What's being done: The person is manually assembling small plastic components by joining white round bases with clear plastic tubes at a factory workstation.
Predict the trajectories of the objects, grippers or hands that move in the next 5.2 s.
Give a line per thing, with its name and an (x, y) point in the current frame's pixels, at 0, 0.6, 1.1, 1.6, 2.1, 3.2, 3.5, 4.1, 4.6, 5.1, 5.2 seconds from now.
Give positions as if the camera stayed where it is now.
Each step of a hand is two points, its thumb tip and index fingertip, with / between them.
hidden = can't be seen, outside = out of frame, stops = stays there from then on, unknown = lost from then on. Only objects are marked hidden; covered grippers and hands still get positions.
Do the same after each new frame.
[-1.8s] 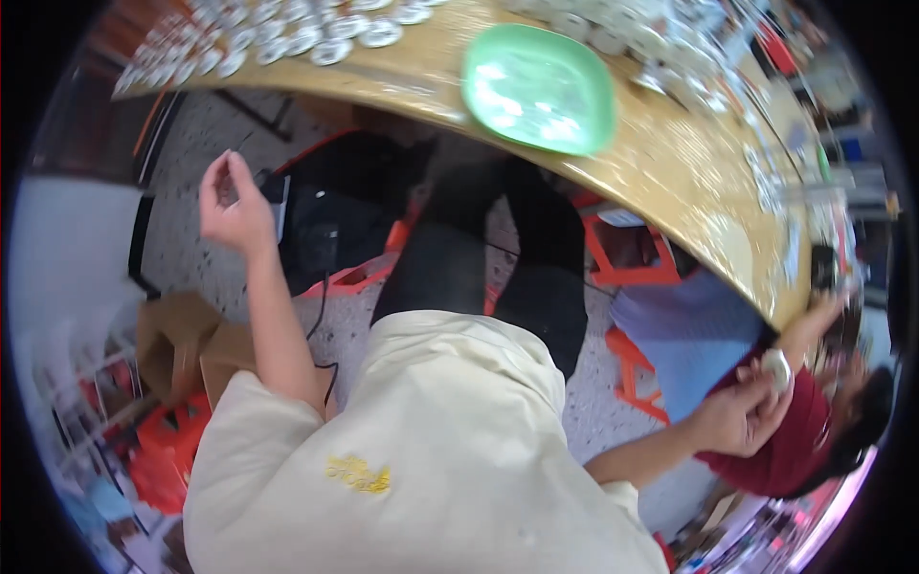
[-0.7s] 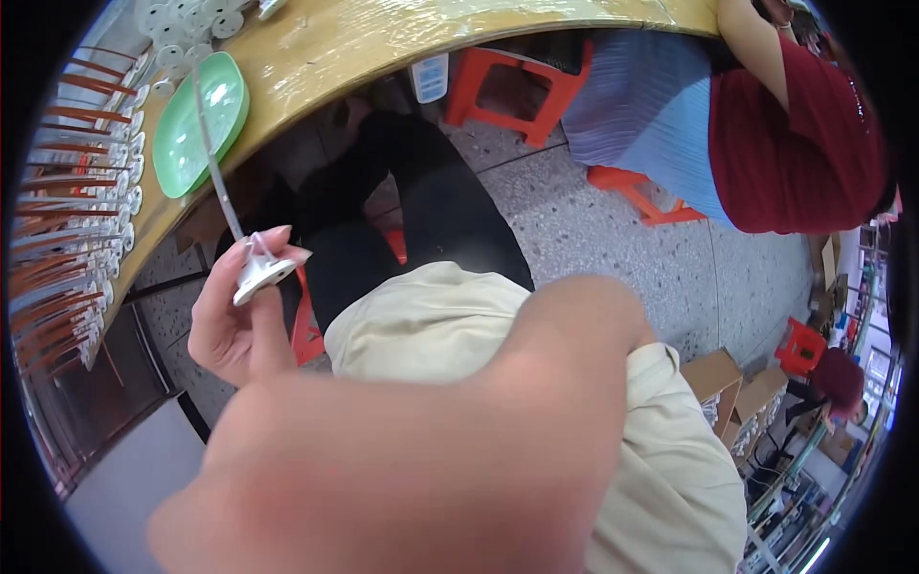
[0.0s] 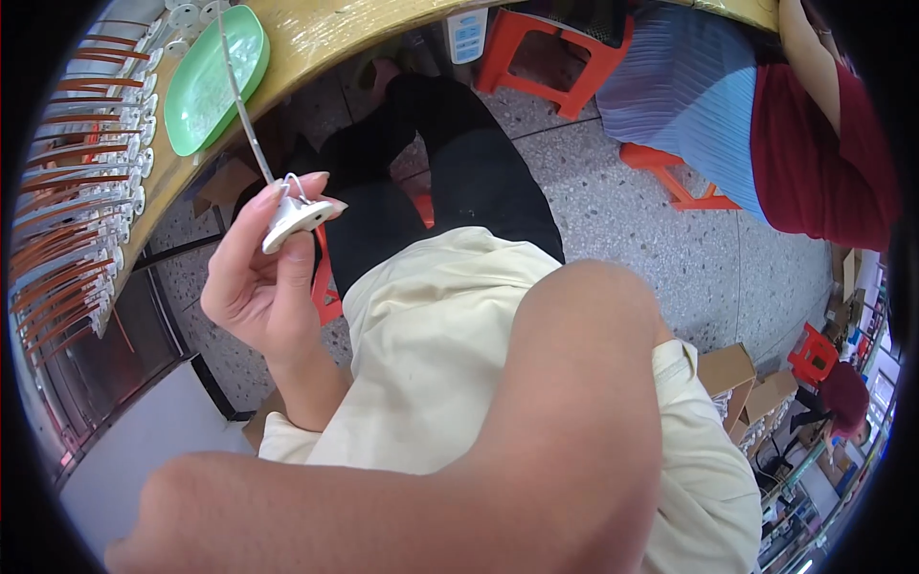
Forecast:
LED strip with round white base: (251, 136) (234, 130) (243, 161) (283, 44) (230, 119) (235, 196) (231, 194) (170, 319) (172, 302) (174, 272) (176, 277)
left hand: (298, 237)/(265, 178) (297, 232)/(262, 185) (276, 247)/(266, 192) (344, 257)/(307, 224) (376, 282)/(358, 231) (396, 289)/(369, 232) (396, 293)/(371, 235) (264, 430)/(267, 366) (261, 372)/(254, 320) (274, 305)/(257, 282) (280, 289)/(250, 281)
right hand: (353, 375)/(368, 358) (332, 420)/(350, 402) (354, 355)/(338, 349) (334, 261)/(297, 258) (371, 285)/(332, 285) (371, 298)/(325, 294) (362, 314)/(331, 310) (215, 87)/(210, 77) (223, 93)/(221, 84) (218, 103)/(210, 87) (220, 136)/(206, 114)

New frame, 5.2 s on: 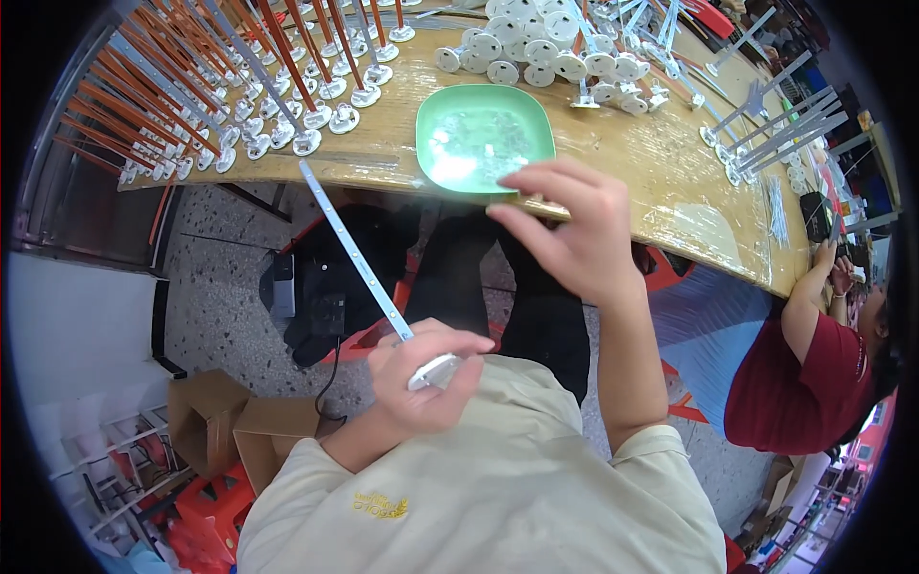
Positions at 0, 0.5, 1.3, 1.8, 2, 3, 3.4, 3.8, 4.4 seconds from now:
LED strip with round white base: (362, 265) (351, 284) (312, 290) (352, 281) (357, 281) (499, 313) (498, 316) (487, 337) (469, 341)
small clear plastic tab: hidden hidden hidden hidden hidden (550, 364) (565, 376) (543, 383) hidden
left hand: (475, 354)/(465, 337) (423, 313)/(400, 305) (339, 322)/(354, 306) (420, 318)/(415, 306) (450, 318)/(430, 307) (540, 367)/(525, 351) (510, 364)/(531, 298) (526, 388)/(548, 336) (532, 407)/(548, 352)
right hand: (504, 209)/(511, 185) (509, 333)/(513, 329) (479, 151)/(470, 134) (518, 130)/(513, 108) (527, 176)/(522, 152) (555, 371)/(559, 365) (567, 377)/(580, 373) (547, 386)/(564, 378) (545, 396)/(559, 382)

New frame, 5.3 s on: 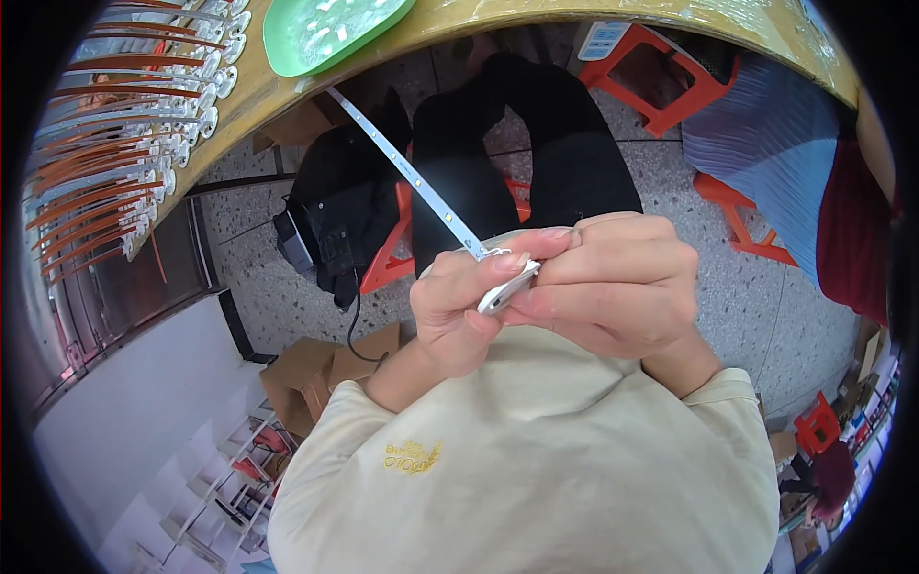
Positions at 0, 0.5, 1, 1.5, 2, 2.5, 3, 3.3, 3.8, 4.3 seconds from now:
LED strip with round white base: (416, 182) (414, 191) (408, 179) (315, 238) hidden hidden hidden hidden hidden hidden
LED strip with round white base: hidden hidden hidden hidden hidden hidden hidden hidden (404, 113) (336, 153)
right hand: (535, 305)/(534, 296) (532, 322)/(533, 308) (537, 307)/(541, 297) (535, 281)/(505, 285) unknown

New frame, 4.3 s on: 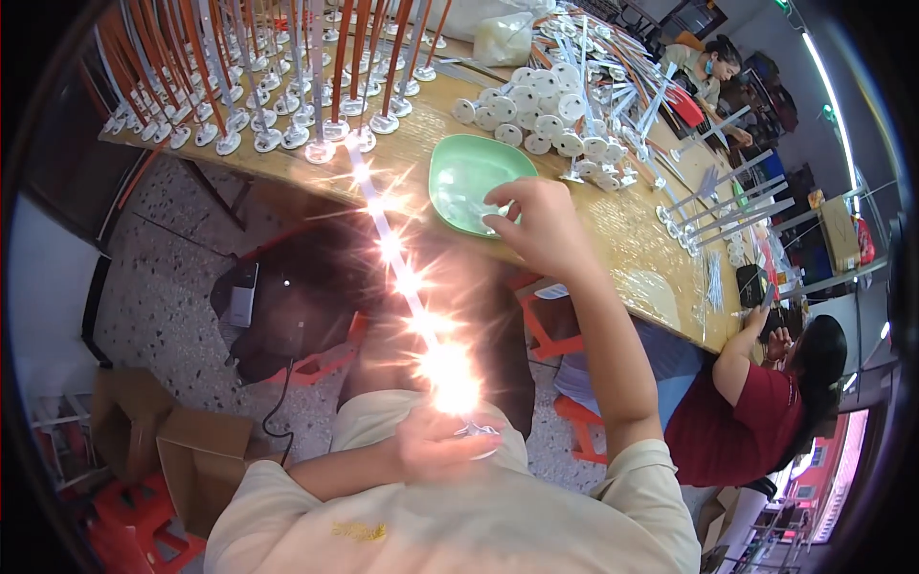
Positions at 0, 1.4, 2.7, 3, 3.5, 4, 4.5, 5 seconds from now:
LED strip with round white base: (406, 280) (461, 378) (455, 368) (467, 349) (449, 348) (613, 87) hidden hidden
small clear plastic tab: (491, 212) (520, 424) hidden hidden hidden hidden hidden hidden
left hand: (482, 446)/(494, 440) (500, 442)/(516, 386) (506, 467)/(512, 421) (510, 453)/(531, 404) (501, 470)/(509, 415) (479, 427)/(491, 403) (483, 420)/(494, 398) (503, 430)/(518, 413)
right hand: (491, 218)/(493, 203) (517, 426)/(536, 426) (510, 448)/(526, 439) (524, 434)/(536, 428) (540, 435)/(548, 438) (633, 132)/(662, 123) (653, 141)/(654, 144) (687, 218)/(683, 226)

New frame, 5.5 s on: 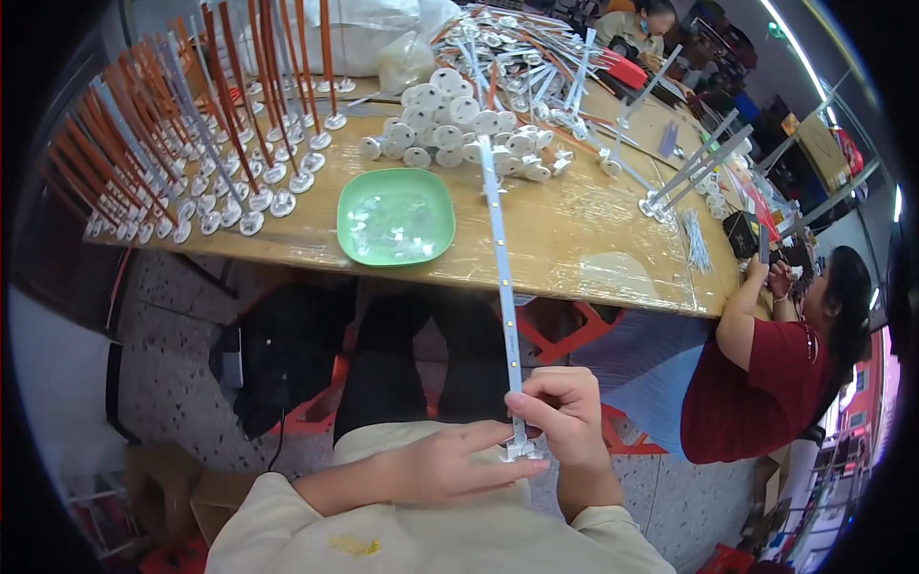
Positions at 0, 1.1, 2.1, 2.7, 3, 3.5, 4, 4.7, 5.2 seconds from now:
LED strip with round white base: (505, 294) (350, 328) (353, 350) (372, 352) (375, 362) (378, 380) (361, 388) (394, 354) (542, 221)
left hand: (499, 477)/(536, 465) (394, 441)/(405, 436) (449, 435)/(422, 399) (443, 438)/(421, 393) (423, 446)/(428, 393) (435, 453)/(434, 400) (441, 447)/(437, 407) (476, 492)/(483, 475) (495, 439)/(484, 367)
right hand: (509, 398)/(512, 407) (400, 232)/(397, 224) (463, 426)/(461, 416) (466, 429)/(468, 424) (458, 429)/(473, 429) (467, 423)/(484, 422) (456, 431)/(469, 429) (491, 482)/(502, 467) (559, 363)/(580, 352)

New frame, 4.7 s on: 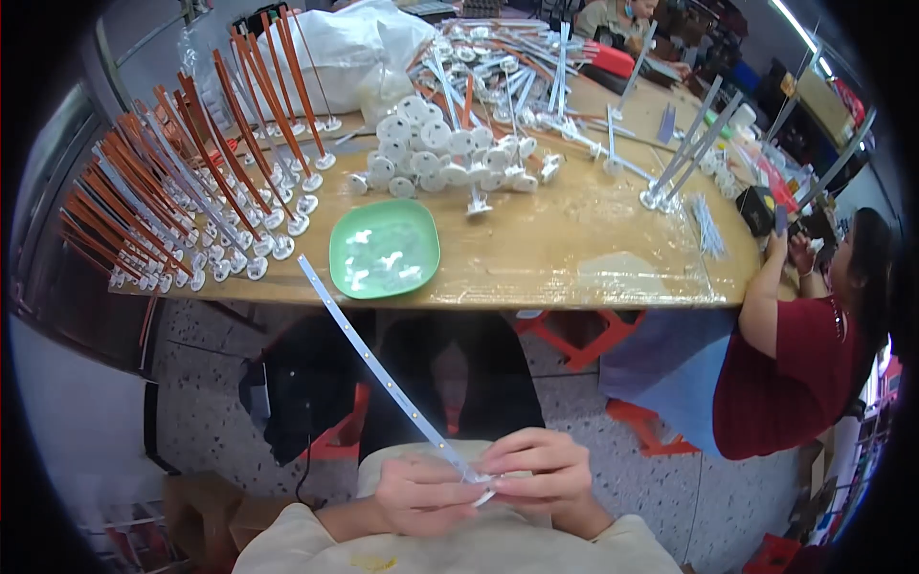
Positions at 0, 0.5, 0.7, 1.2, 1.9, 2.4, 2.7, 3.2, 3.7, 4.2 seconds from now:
LED strip with round white base: (385, 377) (504, 233) (464, 113) hidden hidden hidden hidden hidden hidden hidden
LED strip with round white base: hidden hidden hidden hidden (659, 149) (494, 263) (416, 298) (349, 325) (373, 330) (354, 335)
left hand: (475, 507)/(478, 490) (481, 456)/(453, 387) (462, 451)/(448, 404) (485, 475)/(488, 450) (492, 461)/(496, 440) (484, 444)/(510, 429) (458, 457)/(471, 445) (423, 468)/(418, 457) (427, 460)/(420, 446) (443, 443)/(425, 426)
right hand: (485, 497)/(491, 483) (539, 377)/(554, 365) (520, 210)/(529, 163) (471, 124)/(476, 105) (645, 185)/(653, 191) (504, 391)/(508, 390) (452, 407)/(457, 401) (415, 266)/(416, 259) (414, 277)/(417, 272) (456, 447)/(454, 444)

